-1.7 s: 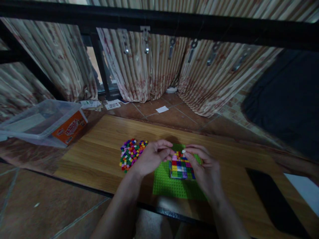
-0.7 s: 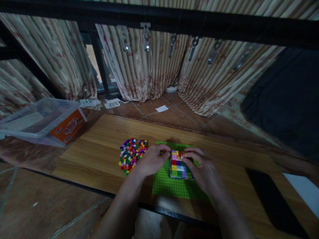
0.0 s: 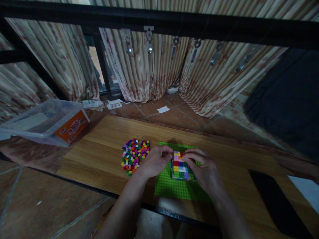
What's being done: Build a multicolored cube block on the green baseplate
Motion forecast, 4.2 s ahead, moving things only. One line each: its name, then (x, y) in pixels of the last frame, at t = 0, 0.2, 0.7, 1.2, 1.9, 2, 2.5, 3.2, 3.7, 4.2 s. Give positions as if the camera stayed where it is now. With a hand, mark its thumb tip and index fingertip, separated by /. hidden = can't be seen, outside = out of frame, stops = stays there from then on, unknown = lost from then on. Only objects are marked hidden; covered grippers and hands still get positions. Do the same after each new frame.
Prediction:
small pale pink brick: hidden hidden hidden hidden hidden hidden (143, 138) (183, 155) (183, 157) (180, 158)
left hand: (171, 156)/(175, 155) (171, 156)/(176, 155) (167, 153)/(170, 151) (129, 153)/(133, 153) (132, 140)/(136, 138) (135, 141)/(137, 141) (144, 139)/(144, 140) (186, 158)/(183, 151) (171, 149)/(173, 146) (175, 153)/(177, 149)
right hand: (185, 157)/(182, 160) (185, 157)/(181, 160) (192, 154)/(188, 151) (196, 154)/(192, 152) (192, 153)/(189, 152) (192, 154)/(189, 152) (195, 152)/(190, 151) (185, 158)/(180, 155) (185, 158)/(181, 157) (182, 157)/(180, 156)

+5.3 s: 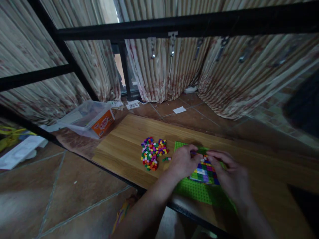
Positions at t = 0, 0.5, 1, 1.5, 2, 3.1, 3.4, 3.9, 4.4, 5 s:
small purple brick: hidden hidden hidden hidden hidden hidden hidden (209, 151) (216, 156) (209, 160)
left hand: (202, 156)/(201, 151) (145, 142)/(149, 140) (148, 143)/(153, 140) (150, 145)/(153, 142) (151, 141)/(153, 142) (164, 141)/(167, 141) (171, 136)/(173, 137) (212, 150)/(209, 146) (218, 156)/(213, 154) (197, 144)/(192, 143)
right hand: (210, 158)/(207, 155) (211, 157)/(207, 155) (210, 157)/(206, 155) (210, 157)/(206, 155) (210, 157)/(205, 154) (212, 156)/(206, 156) (216, 156)/(208, 153) (209, 157)/(208, 151) (218, 158)/(211, 155) (210, 161)/(208, 160)

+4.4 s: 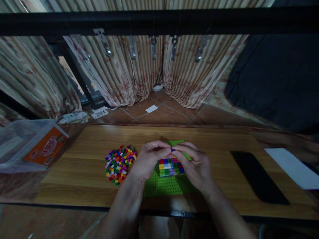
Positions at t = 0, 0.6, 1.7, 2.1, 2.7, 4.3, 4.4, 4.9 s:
left hand: (173, 150)/(171, 149) (157, 143)/(154, 143) (158, 147)/(159, 147) (158, 146)/(158, 146) (166, 146)/(166, 144) unknown
right hand: (175, 152)/(169, 151) (173, 155)/(171, 155) (170, 152)/(168, 149) (169, 151)/(167, 149) (172, 150)/(169, 149) (178, 151)/(177, 147) (177, 152)/(177, 148) (177, 152)/(175, 149)

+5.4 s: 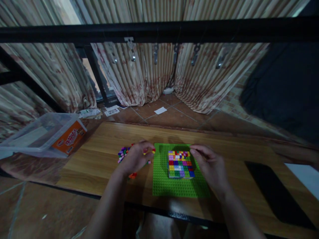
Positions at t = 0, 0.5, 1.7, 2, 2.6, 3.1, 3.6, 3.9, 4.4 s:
small yellow brick: (153, 152) (176, 156) (162, 142) (165, 144) (169, 146) (177, 152) (195, 152) (188, 155) (184, 156)
left hand: (154, 154)/(156, 153) (178, 159)/(181, 156) (166, 144)/(166, 145) (170, 146)/(169, 148) (175, 149)/(174, 151) (179, 152)/(179, 163) (174, 147)/(175, 156) (168, 148)/(170, 147) (169, 151)/(172, 151)
right hand: (192, 151)/(188, 149) (183, 157)/(177, 152) (186, 157)/(184, 154) (184, 156)/(184, 150) (188, 153)/(187, 145) (182, 155)/(177, 151) (195, 152)/(194, 153) (189, 156)/(186, 155) (186, 156)/(183, 155)

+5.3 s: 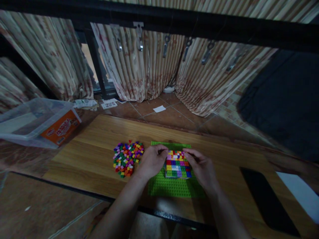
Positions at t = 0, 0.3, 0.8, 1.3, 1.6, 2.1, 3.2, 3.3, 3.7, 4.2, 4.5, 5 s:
small pale blue brick: hidden hidden hidden hidden (175, 156) (190, 154) (187, 156) (187, 157) (187, 154) hidden hidden hidden
left hand: (168, 151)/(171, 153) (169, 151)/(172, 153) (142, 154)/(145, 152) (150, 155)/(152, 157) (174, 158)/(177, 156) (180, 162)/(183, 155) (165, 151)/(170, 150) (165, 151)/(171, 150) (165, 151)/(172, 152) (165, 150)/(169, 146) (169, 150)/(172, 140) (174, 153)/(178, 146)
right hand: (184, 153)/(182, 150) (184, 153)/(182, 150) (192, 152)/(188, 151) (192, 152)/(188, 150) (179, 160)/(177, 154) (191, 157)/(189, 156) (188, 157)/(186, 159) (188, 157)/(185, 159) (186, 154)/(185, 151) (193, 151)/(190, 148) (187, 152)/(183, 148) (175, 157)/(170, 151)

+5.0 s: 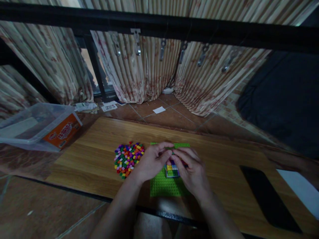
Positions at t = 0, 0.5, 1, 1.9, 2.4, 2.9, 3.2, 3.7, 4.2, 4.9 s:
pile of small multicolored bricks: (128, 158) (128, 158) (128, 158) (128, 158) (128, 158) (128, 158) (129, 159) (131, 165) (130, 158) (133, 151)
left hand: (174, 153)/(177, 147) (163, 151)/(166, 148) (165, 153)/(171, 152) (170, 154)/(173, 150) (141, 170)/(146, 168) (100, 182)/(109, 174) (113, 147)/(116, 140) (115, 141)/(122, 137) (112, 142)/(122, 139) (117, 146)/(125, 145)
right hand: (174, 157)/(169, 152) (176, 159)/(173, 157) (172, 159)/(173, 155) (187, 152)/(182, 150) (163, 162)/(163, 151) (121, 162)/(135, 145) (121, 155)/(130, 141) (127, 143)/(124, 140) (117, 179)/(130, 152) (130, 164)/(132, 157)

